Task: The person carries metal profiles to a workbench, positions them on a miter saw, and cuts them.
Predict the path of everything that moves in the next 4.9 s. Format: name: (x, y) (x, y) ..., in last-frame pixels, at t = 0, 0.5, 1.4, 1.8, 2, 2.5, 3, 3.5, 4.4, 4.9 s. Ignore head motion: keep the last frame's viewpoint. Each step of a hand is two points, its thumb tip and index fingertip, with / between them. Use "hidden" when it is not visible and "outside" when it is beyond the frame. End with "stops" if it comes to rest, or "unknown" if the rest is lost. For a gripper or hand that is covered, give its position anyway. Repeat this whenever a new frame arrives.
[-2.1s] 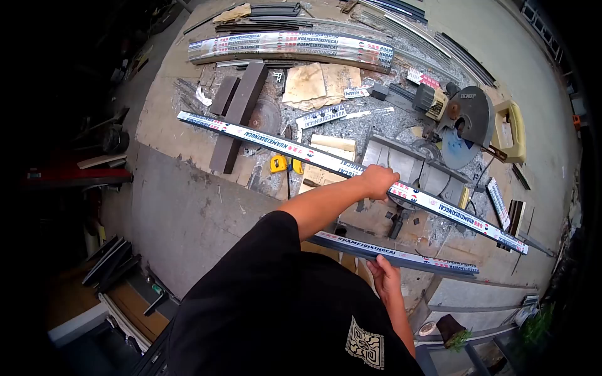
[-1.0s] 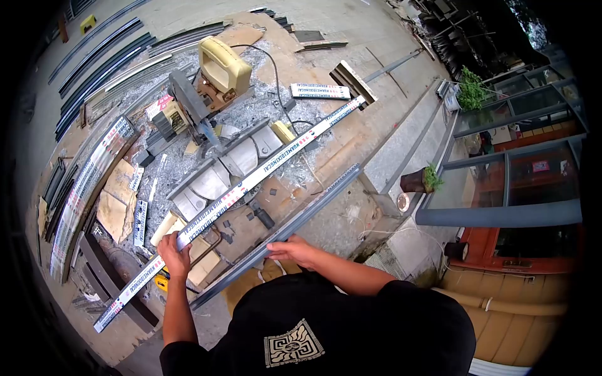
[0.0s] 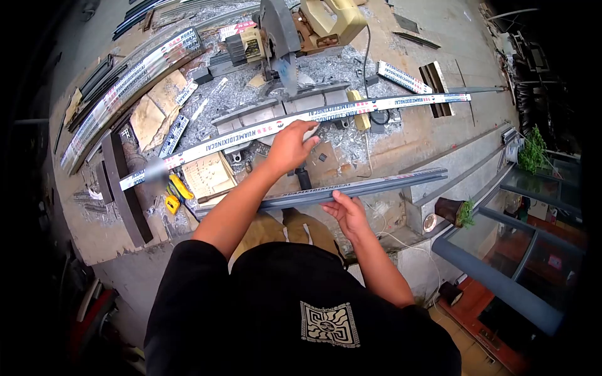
long white-wrapped metal profile: (296, 120) (217, 144) (203, 151) (190, 159) (185, 163) (223, 154) (198, 172) (192, 172) stops
grey metal profile with white label: (334, 193) (248, 189) (206, 156) (225, 153) (229, 145) (197, 167) (176, 178) (173, 178) stops
left hand: (317, 141)/(315, 124) (215, 202)/(200, 178) (132, 181)/(136, 179) (158, 187)/(157, 179) (157, 189)/(156, 180) (151, 186)/(158, 182) (152, 182)/(158, 179) (152, 183)/(160, 179) (148, 183)/(153, 181) (149, 183)/(152, 180)
right hand: (336, 193)/(330, 192) (266, 169)/(264, 178) (232, 139)/(233, 153) (247, 125)/(247, 141) (254, 121)/(254, 138) (246, 133)/(252, 154) (200, 180)/(189, 157) (193, 179)/(184, 162) stops

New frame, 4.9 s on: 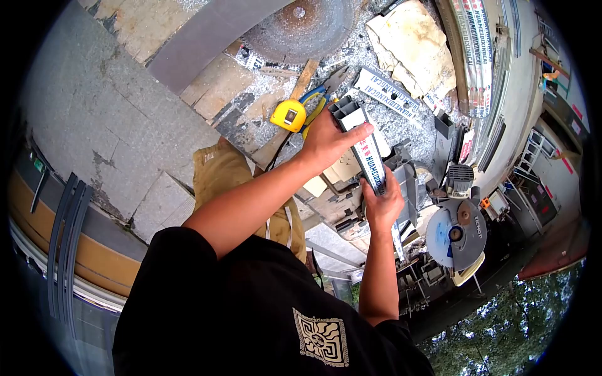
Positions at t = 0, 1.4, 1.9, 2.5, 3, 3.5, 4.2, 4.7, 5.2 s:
long white-wrapped metal profile: (383, 196) (381, 177) (381, 176) (382, 177) (408, 227) (398, 232) (398, 220) (390, 209) (390, 208)
grey metal profile with white label: (370, 162) (370, 159) (370, 158) (370, 158) (388, 187) (385, 201) (384, 180) (376, 166) (375, 167)
left hand: (370, 130)/(364, 118) (370, 126)/(364, 116) (370, 128)/(364, 117) (369, 127)/(366, 117) (364, 120)/(356, 109) (362, 112)/(357, 107) (373, 127)/(362, 113) (374, 129)/(366, 115) (372, 127)/(360, 110)
right hand: (367, 182)/(385, 168) (367, 178)/(384, 164) (366, 178)/(385, 164) (368, 178)/(386, 163) (378, 199)/(396, 184) (392, 218)/(394, 215) (377, 205)/(398, 192) (372, 193)/(393, 188) (372, 192)/(392, 188)

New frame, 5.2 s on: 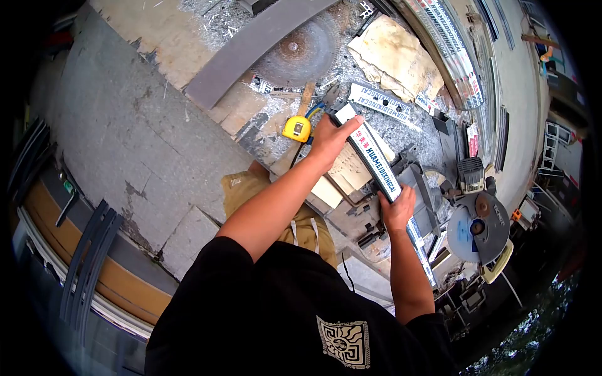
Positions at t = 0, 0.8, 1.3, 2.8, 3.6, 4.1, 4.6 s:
long white-wrapped metal profile: (397, 199) (415, 221) (426, 221) (432, 224) (420, 212) (419, 211) (422, 216)
grey metal profile with white label: (376, 163) (386, 176) (408, 183) (424, 184) (417, 185) (411, 173) (411, 174)
miter saw with cream handle: (478, 227) (478, 227) (478, 227) (478, 227) (478, 227) (478, 227) (488, 241)
left hand: (360, 120)/(351, 112) (383, 159)/(375, 153) (370, 98)/(367, 99) (434, 173)/(436, 149) (420, 188)/(405, 161) (419, 186)/(404, 158) (421, 189)/(407, 157)
right hand: (383, 194)/(400, 186) (386, 196)/(402, 188) (411, 210)/(421, 213) (427, 209)/(417, 206) (425, 207)/(412, 203) (435, 233)/(427, 230) (511, 260)/(510, 255)

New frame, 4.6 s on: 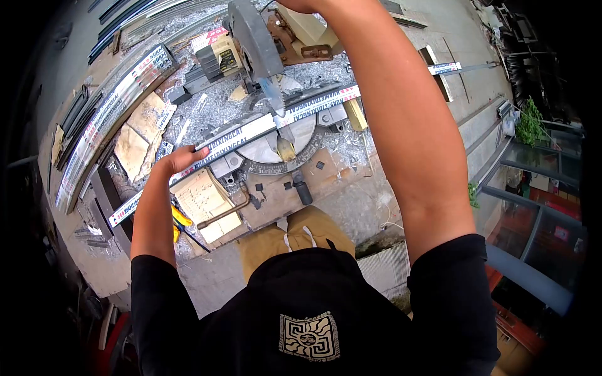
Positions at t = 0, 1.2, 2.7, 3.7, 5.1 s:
long white-wrapped metal profile: (287, 118) (262, 131) (267, 130) (343, 104) (317, 105)
grey metal profile with white label: (202, 156) (190, 160) (192, 159) (202, 154) (200, 154)
miter saw with cream handle: (259, 42) (290, 111) (287, 110) (274, 112) (274, 114)
right hand: outside (337, 125)/(345, 101) (334, 118)/(341, 94) (344, 149)/(353, 124) (337, 135)/(347, 112)

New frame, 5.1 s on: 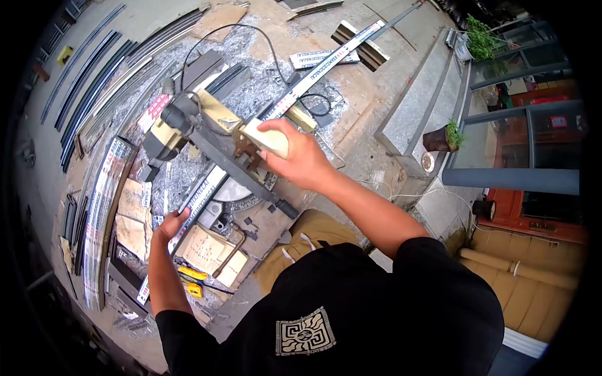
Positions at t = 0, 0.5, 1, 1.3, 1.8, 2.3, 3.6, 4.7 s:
long white-wrapped metal profile: (249, 133) (270, 105) (270, 105) (270, 105) (270, 105) (270, 105) (287, 136) (184, 241)
grey metal profile with white label: (185, 214) (185, 223) (183, 229) (179, 240) (137, 243) (124, 256) (229, 314) (191, 315)
shorter white-wrapped metal profile: hidden (192, 228) (193, 231) (193, 239) (150, 244) (147, 237) stops
miter saw with cream handle: (226, 155) (188, 121) (183, 117) (185, 116) (185, 111) (180, 110) (178, 116) (178, 116)
left hand: (188, 209)/(185, 214) (189, 216)/(186, 219) (190, 242)/(175, 232) (182, 253)/(171, 244) (141, 257)/(131, 250) (129, 270)/(117, 265) (243, 330)/(226, 331) (192, 331)/(178, 325)
right hand: (265, 154)/(265, 130) (171, 66)/(193, 74) (161, 59)/(178, 68) (164, 55)/(171, 63) (162, 48)/(171, 60) (159, 37)/(167, 56) (298, 120)/(298, 122) (181, 266)/(182, 264)

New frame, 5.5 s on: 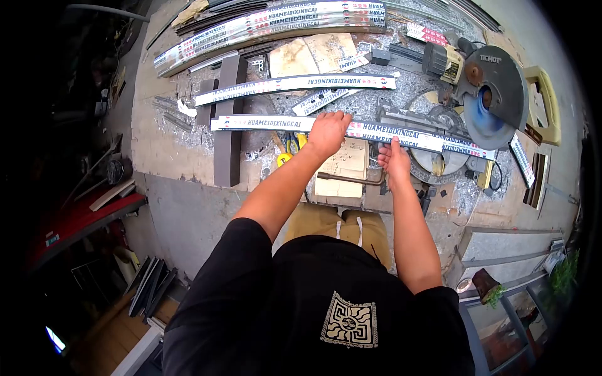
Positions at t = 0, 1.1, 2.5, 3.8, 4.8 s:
long white-wrapped metal profile: (357, 134) (373, 139) (329, 126) (323, 131) (264, 133)
grey metal profile with white label: (339, 127) (342, 127) (308, 122) (300, 127) (260, 131)
long dark grey beam: (228, 118) (228, 118) (226, 114) (241, 115) (241, 115)
left hand: (340, 134)/(347, 120) (224, 121)/(215, 117) (235, 149)/(216, 139) (231, 129)/(224, 129) (230, 137)/(217, 136)
right hand: (395, 136)/(384, 145) (351, 128)/(346, 118) (336, 132)/(333, 116) (349, 140)/(346, 119) (300, 141)/(298, 121)

